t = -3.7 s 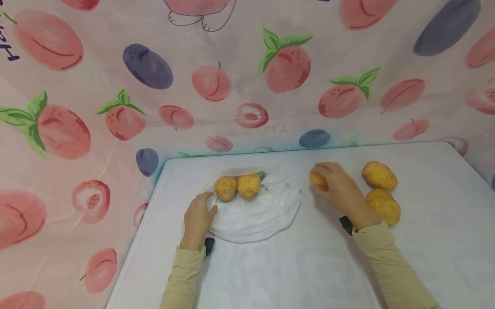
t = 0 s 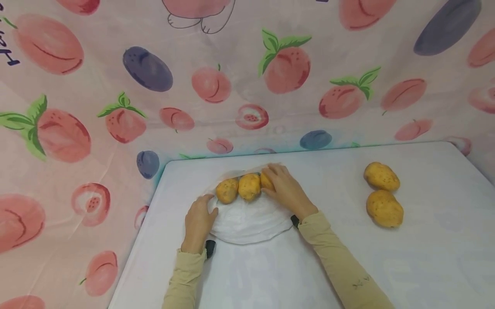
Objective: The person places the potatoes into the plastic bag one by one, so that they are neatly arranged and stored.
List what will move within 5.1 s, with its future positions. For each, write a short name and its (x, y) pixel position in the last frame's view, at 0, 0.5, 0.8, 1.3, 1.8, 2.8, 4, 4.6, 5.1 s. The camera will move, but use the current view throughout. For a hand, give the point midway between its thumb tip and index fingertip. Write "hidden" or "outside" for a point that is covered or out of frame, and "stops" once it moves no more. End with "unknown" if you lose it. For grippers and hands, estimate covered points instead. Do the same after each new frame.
right hand: (263, 179) (271, 180) (279, 183) (293, 184) (306, 188) (335, 193) (361, 201) (366, 205) (367, 205)

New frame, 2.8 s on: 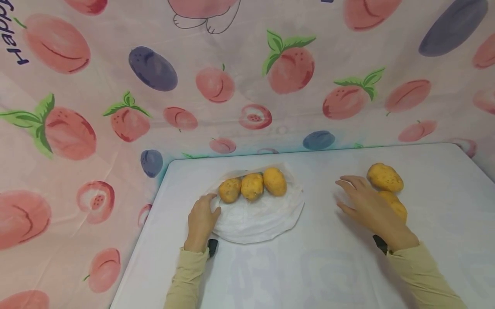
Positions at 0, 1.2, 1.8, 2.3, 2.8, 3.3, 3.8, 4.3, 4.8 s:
yellow potato: (392, 206) (392, 206) (383, 208) (383, 207) (373, 201) (358, 193) (337, 190) (315, 192) (294, 194)
right hand: (338, 194) (364, 202) (369, 206) (370, 206) (361, 200) (346, 192) (325, 188) (304, 191) (284, 195)

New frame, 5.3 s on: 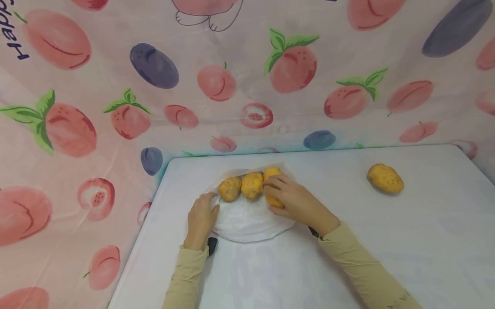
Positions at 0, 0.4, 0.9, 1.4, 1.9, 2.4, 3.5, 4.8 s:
yellow potato: (277, 197) (263, 202) (251, 206) (243, 211) (236, 210) stops
right hand: (267, 200) (253, 204) (242, 211) (234, 217) (227, 216) (224, 216) (234, 206) (291, 198)

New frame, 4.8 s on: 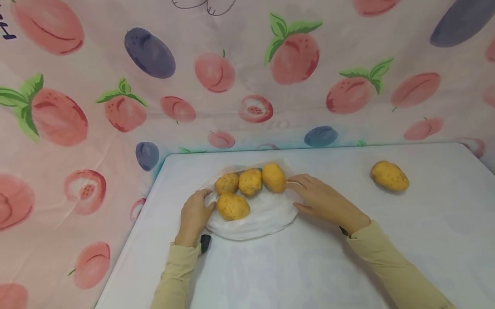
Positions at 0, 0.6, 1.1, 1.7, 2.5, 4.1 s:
yellow potato: (390, 176) (390, 176) (390, 176) (390, 176) (386, 175) (348, 174)
right hand: (291, 195) (314, 193) (335, 188) (356, 183) (378, 179) (344, 177)

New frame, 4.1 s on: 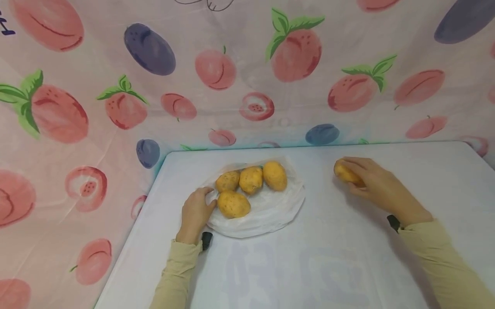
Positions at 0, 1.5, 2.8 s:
yellow potato: (350, 173) (289, 186) hidden
right hand: (346, 175) (287, 188) unknown

